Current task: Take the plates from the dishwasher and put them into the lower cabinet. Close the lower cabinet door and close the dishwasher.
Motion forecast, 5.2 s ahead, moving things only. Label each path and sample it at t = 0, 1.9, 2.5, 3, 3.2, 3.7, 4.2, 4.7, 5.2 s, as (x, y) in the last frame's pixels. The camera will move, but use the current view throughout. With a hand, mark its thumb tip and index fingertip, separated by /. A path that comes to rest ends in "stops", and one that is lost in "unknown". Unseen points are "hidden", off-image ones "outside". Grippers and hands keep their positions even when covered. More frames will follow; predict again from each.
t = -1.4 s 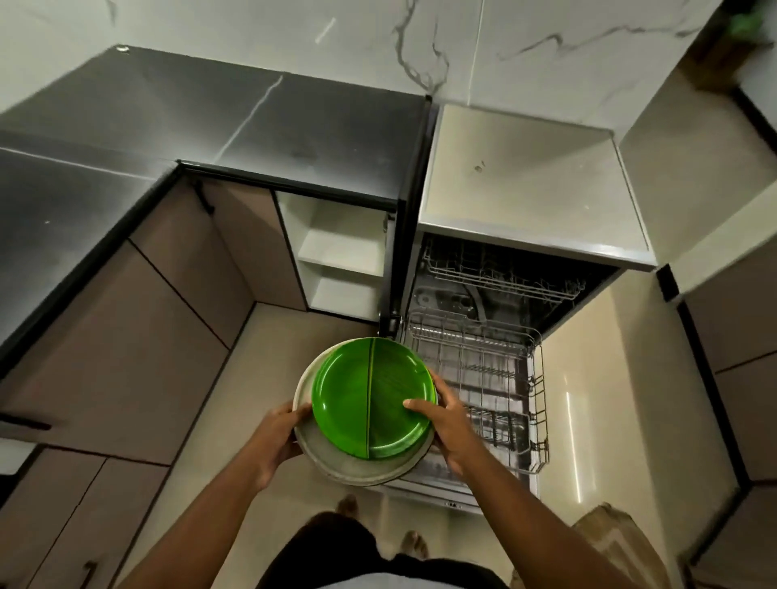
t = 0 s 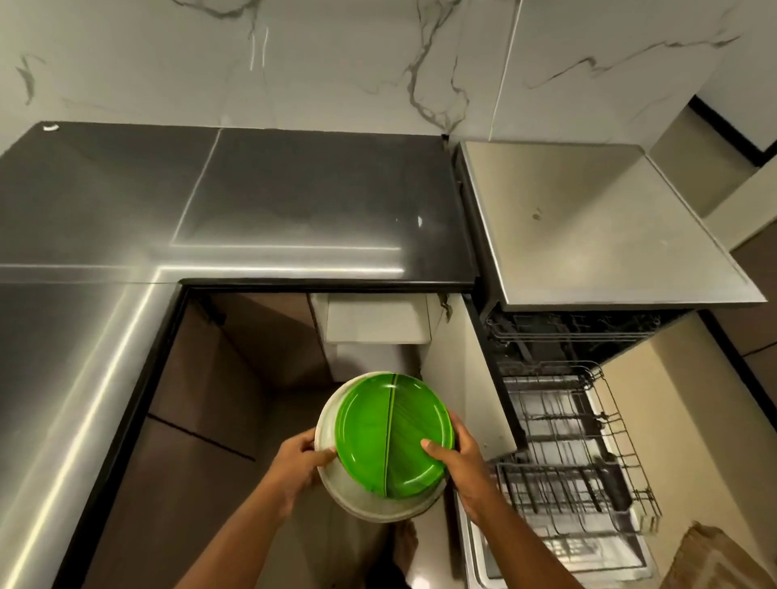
stack of plates with a green one on top: (387, 444) (372, 316) (372, 306) stops
brown cabinet door with white inner face: (466, 376) (466, 376) (466, 376) (466, 376) (466, 376) (466, 376) (466, 376) (466, 387) (444, 379)
left hand: (333, 457)/(336, 436) (342, 329)/(337, 315) (373, 371)/(363, 340) (372, 353)/(367, 325) (370, 355)/(371, 333) (362, 386)/(361, 364) (382, 420)/(380, 374) (491, 452)/(484, 403) (458, 448)/(444, 407)
right hand: (419, 447)/(438, 410) (393, 325)/(404, 312) (373, 370)/(386, 338) (373, 345)/(382, 323) (384, 347)/(387, 342) (396, 371)/(400, 362) (444, 412)/(453, 389) (515, 448)/(514, 435) (466, 455)/(454, 425)

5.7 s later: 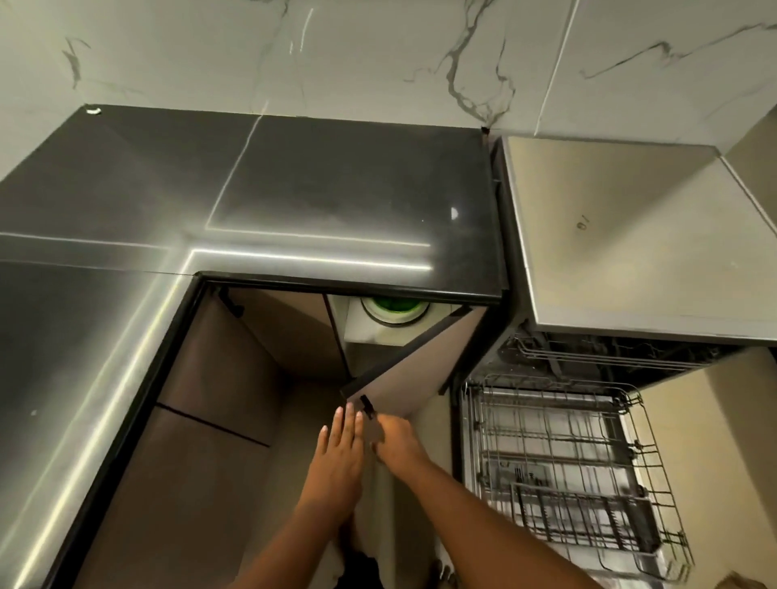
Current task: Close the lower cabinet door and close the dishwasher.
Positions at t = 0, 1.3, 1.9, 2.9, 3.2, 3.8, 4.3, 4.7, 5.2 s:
brown cabinet door with white inner face: (415, 368) (417, 346) (423, 349) (388, 336) stops
left hand: (348, 457)/(357, 410) (328, 325)/(335, 332) (328, 305)/(334, 303) (436, 483)/(426, 461) (497, 544)/(487, 499) outside outside outside outside/(607, 577)
right hand: (372, 433)/(370, 428) (336, 334)/(334, 333) (336, 313)/(341, 314) (471, 486)/(479, 451) (540, 555)/(543, 514) outside outside outside outside/(629, 569)

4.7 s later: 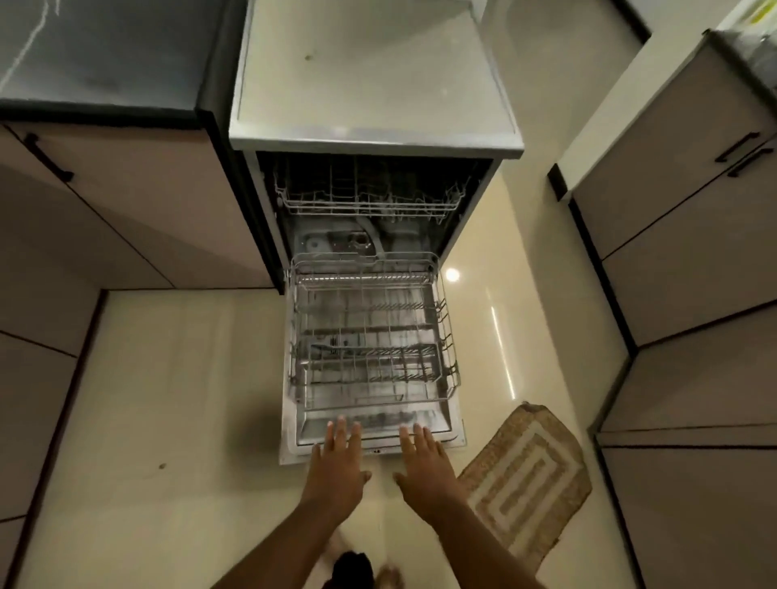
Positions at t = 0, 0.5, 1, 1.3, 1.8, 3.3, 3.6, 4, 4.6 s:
wire dishwasher rack: (370, 330) (370, 330) (367, 305) (363, 271) (361, 248) (361, 256) stops
left hand: (369, 467)/(354, 417) (376, 436)/(362, 393) (383, 402)/(369, 362) (374, 348)/(365, 310) (364, 293)/(361, 265) (357, 467)/(342, 461) (351, 483)/(339, 506) (346, 437)/(345, 443) (341, 428)/(344, 435)
right hand: (395, 468)/(404, 419) (379, 423)/(385, 385) (370, 401)/(381, 359) (372, 352)/(377, 311) (370, 302)/(372, 264) (389, 454)/(394, 467) (410, 460)/(410, 478) (404, 431)/(403, 447) (416, 417)/(415, 430)

